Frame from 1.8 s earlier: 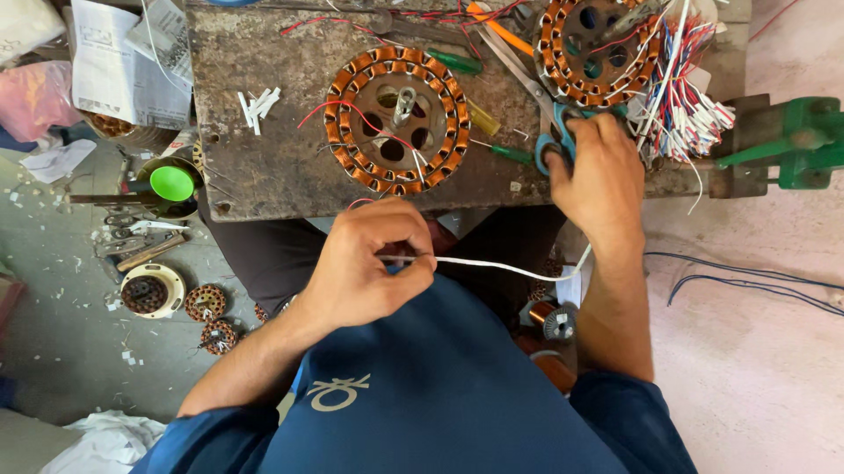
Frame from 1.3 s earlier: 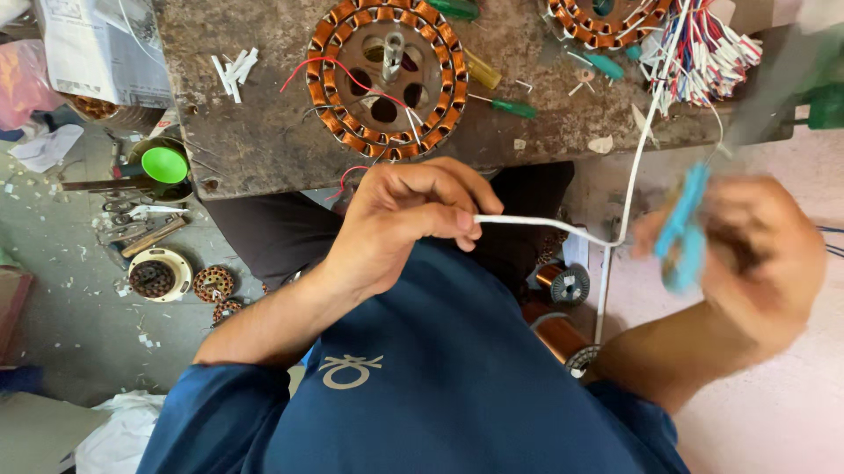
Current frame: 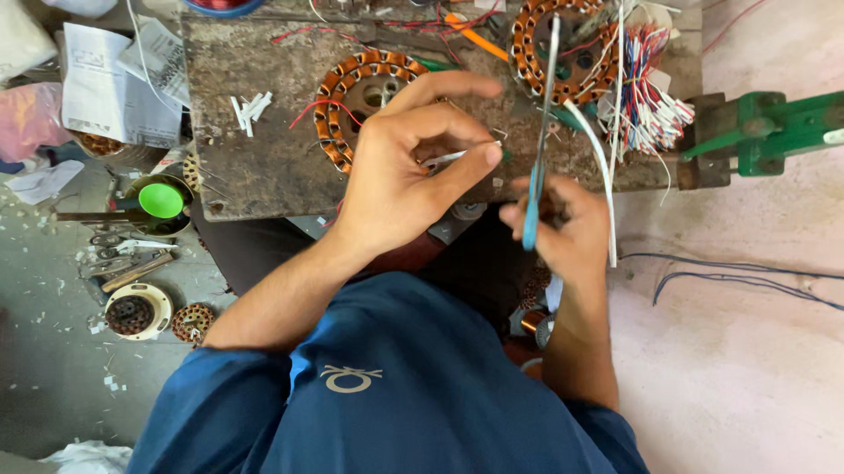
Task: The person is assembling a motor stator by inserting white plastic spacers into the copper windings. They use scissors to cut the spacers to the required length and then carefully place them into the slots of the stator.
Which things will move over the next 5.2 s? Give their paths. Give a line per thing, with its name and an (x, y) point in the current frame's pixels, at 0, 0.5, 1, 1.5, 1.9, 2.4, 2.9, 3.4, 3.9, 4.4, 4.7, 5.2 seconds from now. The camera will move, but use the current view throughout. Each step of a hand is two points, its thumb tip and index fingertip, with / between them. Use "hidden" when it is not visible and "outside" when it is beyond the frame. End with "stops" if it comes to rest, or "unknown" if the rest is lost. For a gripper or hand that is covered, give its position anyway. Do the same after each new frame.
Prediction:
blue-handled scissors: (541, 151) (484, 93) (470, 97) stops
short white sleeve piece: (462, 154) (311, 196) (273, 176) (257, 166) (244, 159) (239, 153) (251, 154) (267, 158) (306, 171) (337, 169) (377, 143) (385, 135)
red stator lead wire: (327, 103) (327, 103) (325, 106) (323, 110) (312, 118) (323, 127) (327, 127) (331, 149) (363, 164) hidden hidden hidden
left hand: (486, 158)/(483, 154) (333, 195)/(328, 184) (295, 175)/(287, 161) (281, 167)/(269, 155) (260, 160)/(251, 145) (256, 154)/(248, 140) (268, 154)/(260, 140) (284, 160)/(276, 145) (320, 173)/(319, 160) (367, 173)/(354, 86) (374, 156)/(363, 134) (353, 125)/(344, 114)
right hand: (503, 215)/(517, 190) (502, 142)/(507, 113) (307, 115)/(298, 101) (309, 114)/(305, 96) (302, 116)/(311, 117) (314, 140)/(311, 134) (318, 140)/(315, 134) (315, 158)/(314, 149) (328, 176)/(333, 146) (374, 168)/(376, 151) (397, 149)/(403, 133) (401, 147)/(413, 132)

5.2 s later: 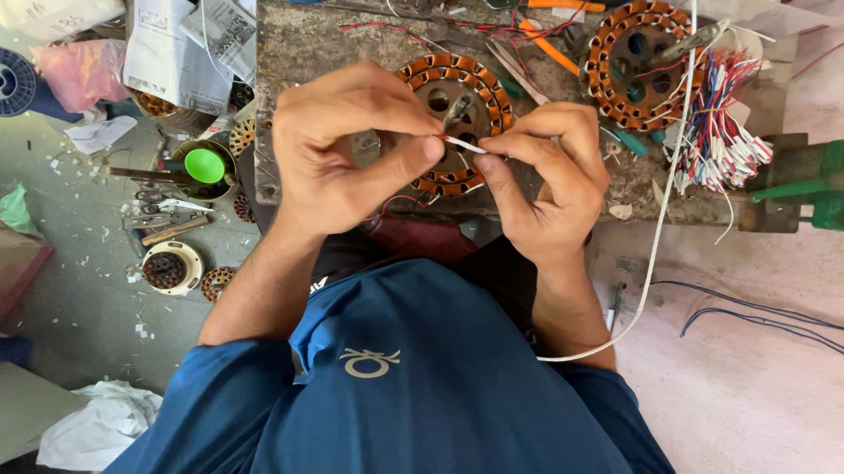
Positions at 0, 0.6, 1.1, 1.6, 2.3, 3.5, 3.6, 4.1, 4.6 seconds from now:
short white sleeve piece: (464, 145) (447, 145) (453, 150) (447, 152) (441, 152) (461, 162) (461, 159) (453, 148) (449, 142)
red stator lead wire: hidden (416, 77) hidden hidden (361, 101) (433, 65) (433, 66) (416, 64) (417, 87)
left hand: (437, 134)/(430, 122) (382, 28)/(363, 35) (426, 127)/(435, 115) (430, 168)/(449, 151) (435, 169)/(455, 153) (451, 155)/(451, 141) (451, 153)/(453, 139) (435, 142)/(435, 129) (427, 130)/(425, 122)
right hand: (474, 156)/(491, 142) (459, 184)/(479, 159) (465, 167)/(473, 163) (463, 168)/(473, 164) (464, 171)/(474, 168) (475, 168)/(481, 156) (466, 168)/(475, 154) (455, 159)/(467, 155) (452, 155)/(464, 150)

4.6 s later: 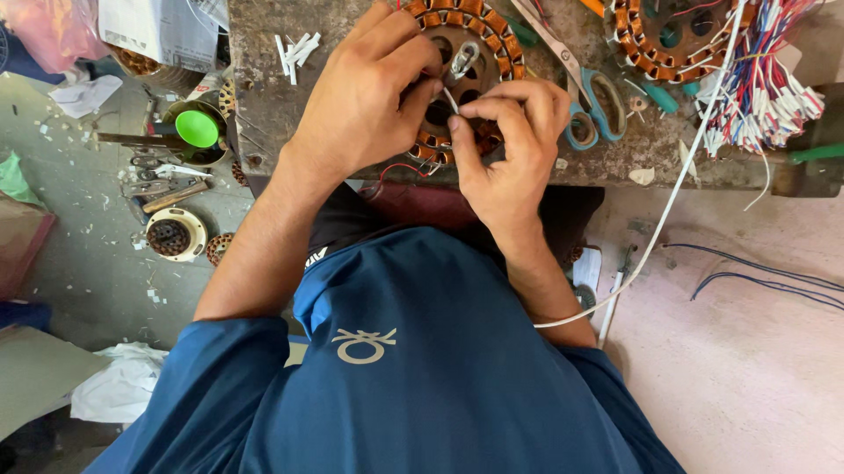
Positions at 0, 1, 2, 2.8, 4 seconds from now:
short white sleeve piece: (451, 101) (459, 118) (457, 114) (445, 95) (437, 101)
red stator lead wire: (411, 35) (414, 88) (419, 77) hidden (317, 42)
left hand: (425, 87)/(422, 78) (431, 99)/(421, 91) (432, 89)/(419, 80) (425, 76)/(414, 67) (418, 106)/(435, 79)
right hand: (455, 116)/(468, 110) (491, 147)/(504, 132) (489, 155)/(482, 143) (443, 147)/(447, 112) (444, 109)/(455, 100)

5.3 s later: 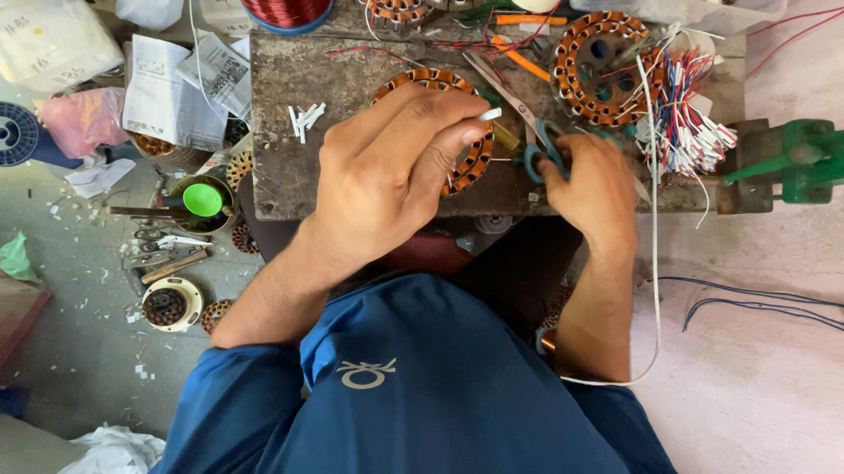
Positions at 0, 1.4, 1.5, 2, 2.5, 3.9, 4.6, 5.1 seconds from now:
blue-handled scissors: (525, 116) (534, 172) (561, 152) (547, 146) (533, 142) stops
short white sleeve piece: (485, 117) (501, 125) (497, 122) (363, 137) (336, 127) (305, 126) (324, 134) (360, 155)
red stator lead wire: hidden hidden hidden (403, 150) (356, 134) (377, 121) (374, 128) (383, 155)
left hand: (480, 125)/(472, 105) (495, 130)/(497, 117) (494, 130)/(495, 109) (373, 139)/(367, 120) (340, 129)/(336, 109) (319, 126)/(323, 117) (338, 134)/(339, 125) (367, 157)/(369, 142)
right hand: (546, 163)/(561, 145) (491, 245)/(508, 205) (522, 215)/(540, 186) (552, 178)/(562, 154) (376, 158)/(370, 136) (408, 132)/(402, 112) (397, 140)/(396, 123) (393, 160)/(391, 144)

